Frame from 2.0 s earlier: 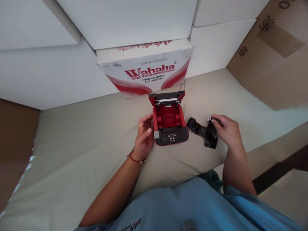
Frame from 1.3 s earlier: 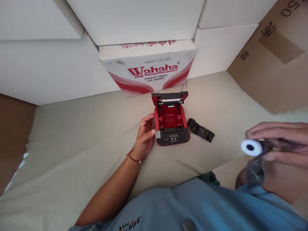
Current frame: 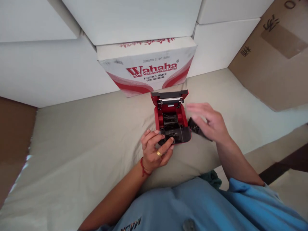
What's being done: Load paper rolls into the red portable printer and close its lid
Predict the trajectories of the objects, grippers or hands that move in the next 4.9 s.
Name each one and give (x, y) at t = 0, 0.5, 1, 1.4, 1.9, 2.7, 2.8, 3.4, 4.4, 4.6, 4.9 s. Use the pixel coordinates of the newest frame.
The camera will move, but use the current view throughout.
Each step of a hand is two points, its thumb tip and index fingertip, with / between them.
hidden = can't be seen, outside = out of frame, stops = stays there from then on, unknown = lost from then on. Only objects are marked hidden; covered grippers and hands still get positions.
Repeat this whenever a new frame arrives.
black paper roll with white end: (170, 121) (170, 121) (170, 121) (170, 121) (170, 121) (168, 121) (168, 121) (170, 120) (198, 123) (220, 125) (221, 126)
left hand: (171, 147)/(173, 143) (169, 147)/(172, 144) (153, 135)/(154, 121) (160, 136)/(150, 120) (161, 133)/(146, 111) (150, 125)/(150, 116) (146, 122)/(148, 118) (153, 123)/(143, 137) (146, 122)/(147, 136) (147, 121)/(149, 134) (149, 120)/(149, 133)
right hand: (191, 117)/(183, 110) (188, 118)/(177, 116) (187, 124)/(177, 121) (186, 143)/(178, 139) (205, 145)/(193, 135) (173, 115)/(171, 117) (174, 117)/(171, 115) (177, 119)/(172, 116) (200, 124)/(198, 117) (220, 122)/(219, 119) (207, 120)/(198, 117)

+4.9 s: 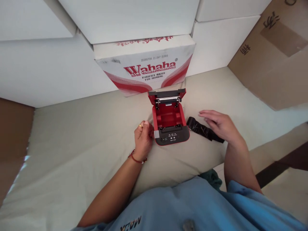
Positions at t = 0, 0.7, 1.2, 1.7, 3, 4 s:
black paper roll with white end: (193, 125) (189, 131) (169, 118) (166, 121) hidden (171, 129)
left hand: (148, 120)/(148, 132) (149, 121)/(149, 132) (150, 120)/(149, 132) (159, 143)/(160, 136) (151, 138)/(151, 123) (157, 129)/(143, 111)
right hand: (207, 119)/(198, 116) (195, 131)/(187, 123) (174, 115)/(169, 109) (180, 141)/(173, 138) (185, 127)/(176, 126) (206, 135)/(192, 134)

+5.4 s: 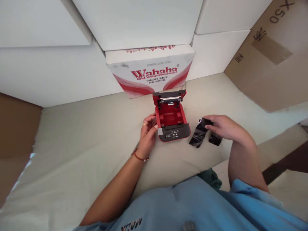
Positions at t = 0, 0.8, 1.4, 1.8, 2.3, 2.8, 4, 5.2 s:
black paper roll with white end: (215, 138) (223, 134) (170, 119) (168, 119) (170, 118) (170, 118) hidden (169, 120)
black paper roll with white end: (205, 125) (190, 143) stops
left hand: (158, 125)/(155, 118) (158, 125)/(155, 118) (158, 125)/(155, 119) (157, 126)/(155, 119) (170, 141)/(174, 137) (170, 142)/(174, 139) (160, 131)/(157, 120) (155, 125)/(154, 118)
right hand: (206, 125)/(200, 121) (224, 135)/(219, 129) (176, 118)/(169, 114) (174, 120)/(167, 116) (185, 134)/(176, 130) (186, 100)/(178, 98) (178, 140)/(174, 129) (174, 115)/(172, 117)

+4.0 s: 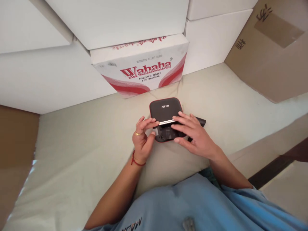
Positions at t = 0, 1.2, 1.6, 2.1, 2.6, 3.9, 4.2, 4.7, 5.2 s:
black paper roll with white end: hidden (166, 119) (166, 118) (213, 121) (216, 122) stops
black paper roll with white end: (200, 123) (200, 123) (200, 123) (200, 123) (196, 124) (166, 114) (164, 116) stops
left hand: (155, 131)/(152, 120) (151, 125)/(150, 117) (148, 125)/(150, 120) (151, 129)/(150, 134) (152, 129)/(153, 133) (153, 129)/(154, 132) (150, 129)/(154, 131) (167, 140)/(170, 136) (168, 142)/(173, 140)
right hand: (175, 139)/(170, 128) (171, 113)/(169, 115) (171, 113)/(167, 112) (214, 120)/(213, 116) (200, 123)/(198, 119) (172, 111)/(167, 107) (172, 111)/(168, 110) (183, 88)/(181, 77) (184, 119)/(177, 117)

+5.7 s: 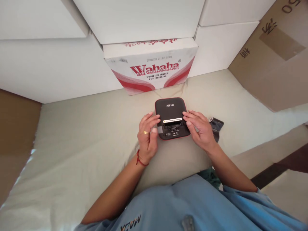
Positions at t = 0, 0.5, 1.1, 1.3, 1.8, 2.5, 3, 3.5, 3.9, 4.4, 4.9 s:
black paper roll with white end: (217, 124) (217, 124) (217, 124) (217, 124) (217, 124) (217, 124) (217, 125) (224, 138) (175, 118) (171, 116) (171, 119)
black paper roll with white end: (170, 116) (170, 116) (170, 116) (170, 116) (169, 117) (197, 131) (191, 139) stops
left hand: (155, 129)/(162, 123) (160, 126)/(162, 124) (158, 124)/(148, 112) (159, 123)/(143, 106) (154, 123)/(149, 109) (153, 121)/(150, 113) (153, 121)/(153, 114) (154, 120)/(153, 115) (154, 120)/(154, 115) (154, 120)/(154, 115) (172, 142)/(174, 137)
right hand: (187, 122)/(181, 119) (182, 124)/(177, 115) (194, 137)/(184, 136) (204, 131)/(191, 132) (175, 113)/(172, 117) (200, 132)/(197, 132) (219, 123)/(217, 118) (223, 138)/(219, 131) (176, 116)/(171, 112) (172, 112)/(167, 109) (183, 129)/(176, 128)

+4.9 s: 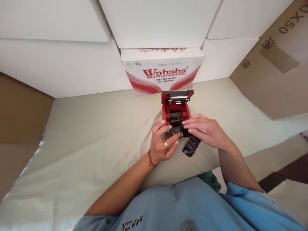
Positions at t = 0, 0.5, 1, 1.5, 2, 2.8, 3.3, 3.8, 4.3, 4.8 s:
black paper roll with white end: (176, 119) (176, 119) (176, 119) (176, 119) (176, 119) (187, 124) (216, 131) (218, 127) stops
black paper roll with white end: (193, 143) (193, 143) (193, 143) (193, 143) (193, 143) (193, 143) (193, 143) (226, 148) (175, 117) (176, 118)
left hand: (176, 142)/(179, 137) (175, 141)/(176, 139) (160, 130)/(162, 117) (166, 127)/(152, 109) (166, 128)/(157, 112) (157, 118)/(157, 117) (159, 118)/(158, 117) (161, 125)/(161, 119) (175, 147)/(177, 135) (174, 141)/(180, 135)
right hand: (189, 129)/(182, 128) (199, 104)/(185, 107) (192, 122)/(185, 121) (194, 137)/(190, 130) (207, 122)/(200, 119) (192, 126)/(187, 120) (211, 128)/(208, 124) (227, 152)/(212, 145) (181, 115)/(173, 113) (177, 116)/(171, 114)

